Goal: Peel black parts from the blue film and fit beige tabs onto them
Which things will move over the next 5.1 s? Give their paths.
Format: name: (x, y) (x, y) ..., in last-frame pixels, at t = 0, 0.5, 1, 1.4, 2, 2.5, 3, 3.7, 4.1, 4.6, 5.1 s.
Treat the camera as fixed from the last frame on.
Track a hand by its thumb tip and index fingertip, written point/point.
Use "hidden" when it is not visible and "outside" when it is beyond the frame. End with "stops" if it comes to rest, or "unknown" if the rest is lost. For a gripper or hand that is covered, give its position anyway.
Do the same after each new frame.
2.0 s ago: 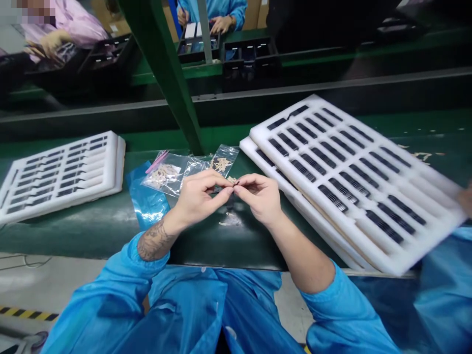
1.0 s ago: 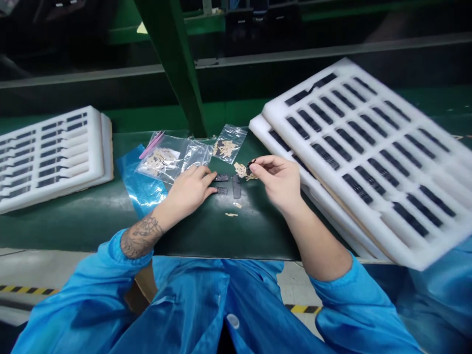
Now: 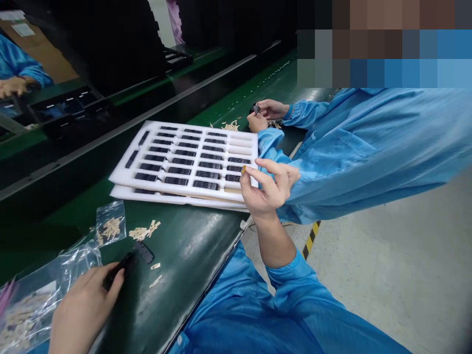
black plastic housing: (118, 270) (116, 273) (110, 268) (115, 267) (122, 269) (117, 267) (110, 269) (98, 273) stops
black plastic housing: (145, 253) (145, 253) (145, 253) (145, 253) (145, 253) (145, 253) (147, 249) (124, 264) (128, 265) stops
small black flexible part with yellow tab: (244, 170) (245, 171) (243, 172) (229, 174) (135, 224) (131, 242) (135, 228) (126, 254) (126, 258) stops
left hand: (123, 271)/(118, 269) (123, 274)/(124, 272) (117, 270)/(113, 258) (118, 267)/(113, 269) (130, 270)/(124, 264) (120, 272)/(119, 262) (151, 256)/(139, 240) (124, 263)/(132, 276) (126, 267)/(133, 281) (127, 268)/(135, 280) (127, 267)/(136, 278)
right hand: (248, 169)/(245, 172) (250, 169)/(247, 172) (246, 172)/(245, 176) (234, 173)/(231, 179) (136, 225)/(142, 220) (123, 248)/(137, 236) (128, 234)/(141, 224) (120, 259)/(132, 247) (124, 266)/(129, 255) stops

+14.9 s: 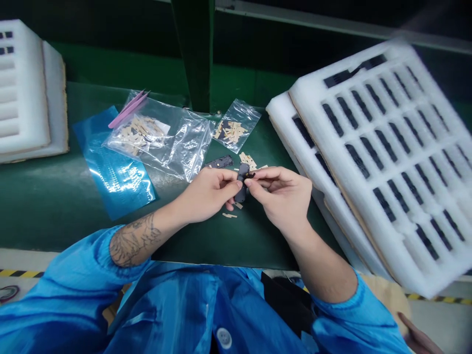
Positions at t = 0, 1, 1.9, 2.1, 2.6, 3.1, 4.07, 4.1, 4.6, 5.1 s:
right hand: (245, 182)/(253, 177) (242, 185)/(254, 169) (251, 174)/(254, 164) (249, 179)/(255, 164) (246, 178)/(253, 166) (246, 176)/(251, 169) (254, 175)/(268, 165) stops

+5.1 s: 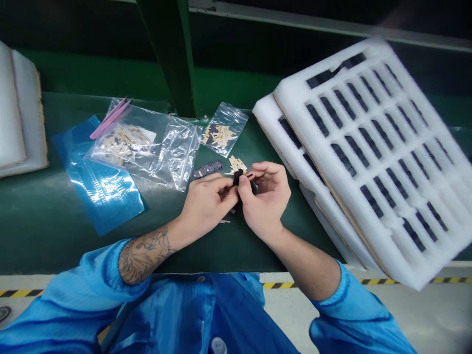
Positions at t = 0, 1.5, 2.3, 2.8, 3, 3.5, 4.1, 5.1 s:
small black flexible part with yellow tab: (241, 175) (238, 175) (239, 175) (240, 172) (235, 167) (232, 166) (235, 178) (237, 178)
right hand: (243, 177)/(253, 169) (239, 182)/(255, 152) (241, 178)/(255, 157) (238, 175)/(248, 160) (244, 172)/(248, 158) (231, 190)/(245, 163) (235, 183)/(238, 175) (240, 179)/(238, 189)

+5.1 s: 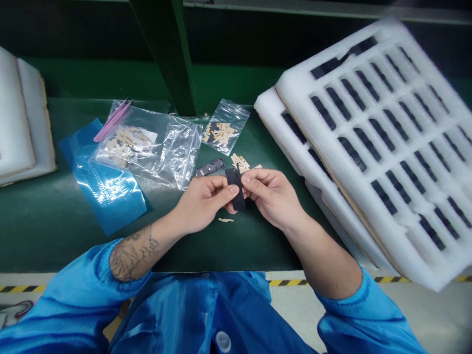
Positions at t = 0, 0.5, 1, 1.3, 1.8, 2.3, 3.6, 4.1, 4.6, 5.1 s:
black plastic housing: (235, 190) (238, 194) (234, 200) (229, 199) (229, 194) (232, 191) (235, 184) (234, 186) (230, 182) (230, 184)
left hand: (244, 188)/(235, 206) (246, 192)/(239, 207) (242, 191)/(237, 209) (241, 186)/(246, 199) (242, 185)/(244, 198) (241, 184)/(234, 206) (240, 185)/(240, 184) (239, 188)/(241, 187) (233, 187)/(234, 176) (235, 189)/(233, 175)
right hand: (242, 178)/(240, 187) (242, 180)/(241, 192) (238, 187)/(241, 177) (240, 184)/(244, 179) (241, 183)/(242, 183) (241, 185)/(239, 189) (243, 180)/(243, 182) (245, 181)/(245, 180) (243, 187)/(243, 179) (242, 187)/(243, 183)

